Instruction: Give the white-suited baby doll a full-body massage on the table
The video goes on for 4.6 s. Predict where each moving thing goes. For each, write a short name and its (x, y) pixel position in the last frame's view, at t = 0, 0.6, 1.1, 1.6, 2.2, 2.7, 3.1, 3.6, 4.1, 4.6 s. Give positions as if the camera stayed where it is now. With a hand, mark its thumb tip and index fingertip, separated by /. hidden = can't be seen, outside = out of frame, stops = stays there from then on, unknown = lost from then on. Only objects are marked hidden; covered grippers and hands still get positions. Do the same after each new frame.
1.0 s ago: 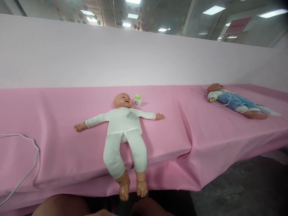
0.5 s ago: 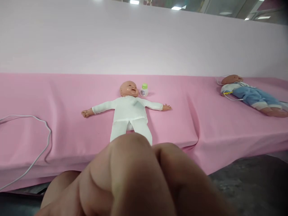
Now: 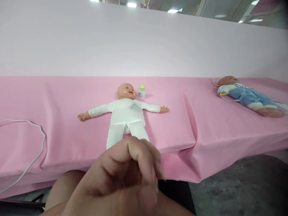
white-suited baby doll: (127, 115) (127, 118) (129, 120) (130, 123) stops

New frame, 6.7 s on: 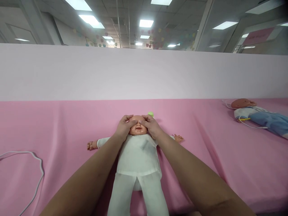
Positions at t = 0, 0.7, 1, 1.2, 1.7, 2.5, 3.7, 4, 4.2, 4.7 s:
left hand: (137, 121)/(133, 117) (132, 119)/(133, 117) (137, 121)/(134, 117) (135, 119)/(133, 117) (136, 129)/(131, 116) (134, 125)/(127, 117) (137, 128)/(128, 118) (137, 128)/(128, 118) (133, 125)/(128, 118) (138, 130)/(128, 118)
right hand: (139, 121)/(141, 117) (141, 120)/(141, 116) (140, 120)/(141, 117) (142, 117)/(141, 116) (144, 124)/(144, 116) (142, 124)/(142, 117) (140, 128)/(142, 117) (139, 129)/(142, 117) (141, 124)/(142, 117) (139, 129)/(142, 117)

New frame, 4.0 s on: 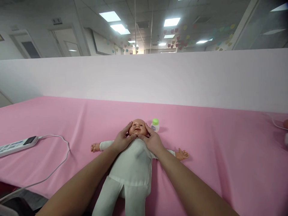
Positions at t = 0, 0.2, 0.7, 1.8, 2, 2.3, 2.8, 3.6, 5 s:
right hand: (138, 135)/(145, 123) (140, 131)/(144, 123) (138, 135)/(146, 123) (138, 135)/(145, 124) (141, 133)/(145, 124) (141, 132)/(144, 124) (141, 135)/(145, 125) (138, 136)/(145, 126) (144, 132)/(146, 129)

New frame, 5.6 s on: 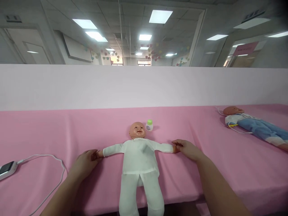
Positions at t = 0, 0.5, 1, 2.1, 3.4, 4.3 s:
small bottle with green cap: (149, 125) (149, 125) (149, 125) (149, 125) (153, 126) (158, 127)
left hand: (99, 157)/(98, 160) (100, 151)/(98, 151) (99, 149)/(98, 147) (150, 134)/(152, 138) (153, 120)/(159, 127) (124, 145)/(132, 141)
right hand: (177, 147)/(171, 143) (175, 154)/(172, 147) (172, 147)/(172, 144) (159, 133)/(158, 128) (157, 130)/(154, 121) (128, 164)/(128, 147)

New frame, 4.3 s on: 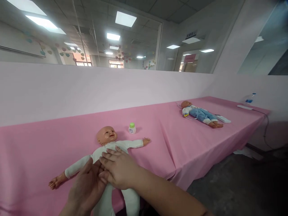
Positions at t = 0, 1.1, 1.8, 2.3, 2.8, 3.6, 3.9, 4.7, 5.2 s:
white-suited baby doll: (112, 155) (112, 155) (112, 155) (112, 155) (113, 164) (111, 155) stops
left hand: (95, 158)/(105, 151) (93, 170)/(110, 166) (84, 177)/(104, 167) (75, 179)/(79, 173) (74, 176)/(73, 176) (78, 157)/(75, 159) (78, 158)/(71, 160) (73, 155)/(73, 154) (72, 158)/(73, 153)
right hand: (100, 177)/(99, 159) outside/(92, 182) outside/(85, 189) (125, 177)/(119, 166) (142, 147)/(139, 142) (139, 139)/(139, 136) (139, 140)/(139, 132) (139, 135)/(139, 135) (141, 133)/(142, 132)

